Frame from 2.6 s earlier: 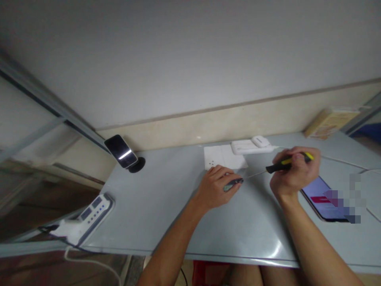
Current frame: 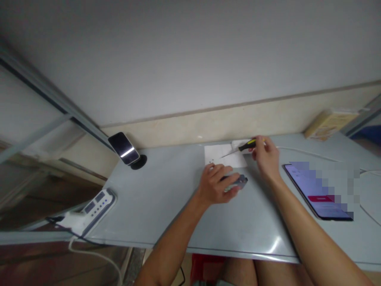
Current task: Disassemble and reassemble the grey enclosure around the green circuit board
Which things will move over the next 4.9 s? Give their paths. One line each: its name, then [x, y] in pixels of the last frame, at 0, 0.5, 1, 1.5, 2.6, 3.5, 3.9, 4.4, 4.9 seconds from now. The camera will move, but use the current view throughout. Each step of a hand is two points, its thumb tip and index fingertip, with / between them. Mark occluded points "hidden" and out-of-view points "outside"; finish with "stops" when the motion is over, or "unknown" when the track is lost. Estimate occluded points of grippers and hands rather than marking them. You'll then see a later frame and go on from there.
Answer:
black and yellow screwdriver: [243, 147] [233, 150] [235, 148] [234, 149] [241, 161] [237, 164] [239, 163] [240, 152] [232, 154]
left hand: [239, 185]/[238, 176] [206, 157]/[209, 158] [212, 161]/[211, 157] [212, 161]/[212, 160] [221, 179]/[224, 166] [221, 183]/[227, 170] [222, 184]/[227, 170] [212, 167]/[212, 158] [207, 163]/[209, 162]
right hand: [257, 134]/[252, 140] [243, 141]/[238, 143] [248, 138]/[242, 142] [248, 139]/[242, 142] [255, 145]/[243, 149] [250, 159]/[239, 152] [242, 154]/[235, 151] [248, 138]/[244, 145] [237, 144]/[235, 148]

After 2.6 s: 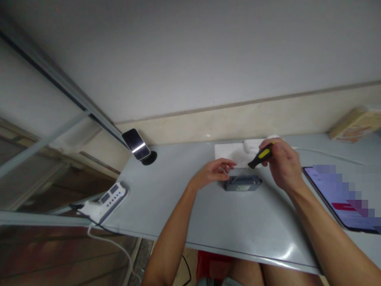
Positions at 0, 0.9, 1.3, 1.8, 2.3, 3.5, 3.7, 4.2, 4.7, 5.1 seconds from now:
black and yellow screwdriver: [256, 160] [253, 164] [254, 163] [254, 151] [245, 153] [245, 152] [247, 152] [253, 149] [261, 147] [256, 147]
grey metal enclosure: [242, 184] [242, 183] [242, 183] [242, 183] [242, 183] [242, 183] [242, 183] [241, 182] [254, 177] [245, 176]
left hand: [233, 178]/[236, 166] [233, 183]/[239, 170] [234, 183]/[239, 170] [223, 165]/[223, 157] [217, 162]/[219, 161] [223, 162]/[224, 162] [221, 160]/[221, 150] [232, 184]/[232, 178] [244, 177]/[242, 177] [235, 168]/[234, 169]
right hand: [274, 144]/[259, 148] [268, 159]/[256, 152] [258, 154]/[250, 150] [264, 137]/[258, 144] [251, 142]/[249, 147] [255, 142]/[251, 146] [259, 140]/[255, 145] [267, 136]/[262, 143] [279, 132]/[274, 141] [272, 133]/[268, 142]

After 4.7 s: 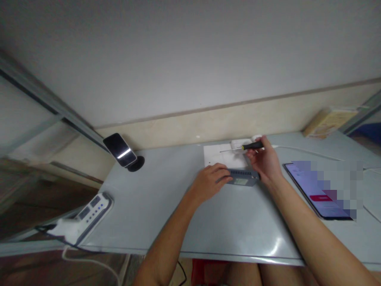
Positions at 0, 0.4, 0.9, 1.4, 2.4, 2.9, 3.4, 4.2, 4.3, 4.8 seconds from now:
black and yellow screwdriver: [246, 147] [242, 147] [245, 146] [255, 142] [267, 149] [263, 147] [262, 148] [252, 152] [249, 149] [231, 154]
grey metal enclosure: [242, 177] [233, 176] [237, 185] [236, 181] [230, 176] [231, 177] [231, 177] [231, 177] stops
left hand: [232, 178]/[231, 177] [223, 169]/[223, 170] [231, 203]/[231, 172] [228, 187]/[226, 170] [231, 177]/[232, 166] [234, 177]/[241, 170] [234, 177]/[240, 171] [233, 178]/[238, 169] [223, 169]/[229, 161] [204, 163]/[207, 159]
right hand: [262, 133]/[258, 141] [256, 134]/[252, 142] [260, 132]/[255, 141] [275, 129]/[266, 135] [283, 132]/[274, 134] [275, 138]/[269, 126] [272, 140]/[265, 134] [264, 143]/[264, 143] [259, 144]/[258, 143] [236, 149]/[239, 147]

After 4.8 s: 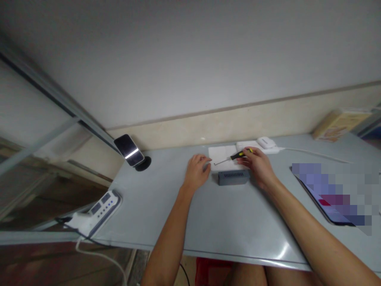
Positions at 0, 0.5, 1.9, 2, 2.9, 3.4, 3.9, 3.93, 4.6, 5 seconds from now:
black and yellow screwdriver: [236, 156] [235, 154] [234, 151] [236, 152] [245, 151] [244, 153] [244, 153] [244, 153] [241, 154] [240, 157]
left hand: [209, 164]/[212, 160] [213, 165]/[212, 162] [218, 164]/[217, 157] [214, 161]/[215, 154] [218, 171]/[224, 172] [219, 171]/[223, 173] [219, 172]/[223, 173] [219, 172]/[223, 174] [220, 171]/[221, 178] [221, 171]/[221, 177]
right hand: [241, 150]/[244, 149] [241, 149]/[244, 147] [244, 145]/[246, 143] [245, 145]/[246, 142] [256, 142]/[254, 138] [254, 144]/[252, 138] [254, 144]/[252, 138] [254, 144]/[251, 138] [251, 150]/[246, 134] [241, 160]/[245, 147]

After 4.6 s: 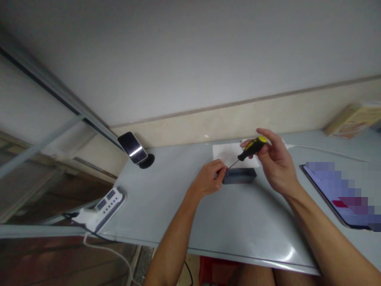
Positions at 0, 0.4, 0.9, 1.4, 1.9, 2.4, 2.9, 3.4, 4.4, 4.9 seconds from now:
black and yellow screwdriver: [248, 152] [247, 155] [241, 151] [247, 148] [253, 157] [275, 170] [285, 182] [278, 185] [276, 177] [252, 158]
grey metal enclosure: [239, 176] [238, 176] [238, 177] [239, 176] [238, 175] [235, 175] [233, 177] stops
left hand: [225, 169]/[225, 176] [226, 169]/[226, 175] [226, 169]/[224, 176] [225, 169]/[227, 175] [224, 167]/[229, 169] [226, 169]/[229, 167] [220, 164]/[225, 168] [218, 194]/[222, 189] [218, 157]/[218, 158] [218, 157]/[221, 156]
right hand: [259, 147]/[254, 131] [248, 158]/[253, 144] [248, 146]/[244, 131] [245, 143]/[251, 129] [265, 145]/[259, 147] [292, 166]/[288, 164] [308, 168]/[301, 171] [291, 169]/[292, 172] [295, 167]/[292, 170] [264, 147]/[263, 151]

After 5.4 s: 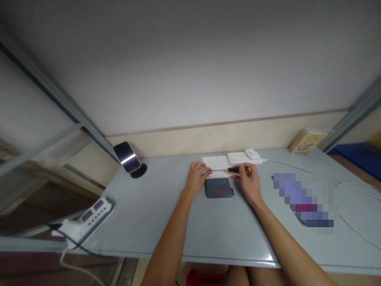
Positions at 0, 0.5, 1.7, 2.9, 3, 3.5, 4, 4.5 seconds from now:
black and yellow screwdriver: [232, 169] [242, 172] [247, 178] [245, 177] [245, 177] [247, 176] [247, 176] [242, 186]
grey metal enclosure: [218, 188] [218, 188] [219, 197] stops
left hand: [211, 171]/[212, 171] [207, 167]/[209, 168] [210, 190]/[215, 187] [215, 183]/[224, 185] [214, 183]/[224, 185] [224, 181]/[226, 182] [221, 179]/[221, 180] [208, 173]/[209, 172]
right hand: [240, 164]/[241, 165] [252, 160]/[251, 166] [259, 163]/[253, 170] [258, 162]/[251, 170] [258, 162]/[252, 170] [264, 161]/[256, 168] [265, 162]/[257, 169] [247, 165]/[244, 176]

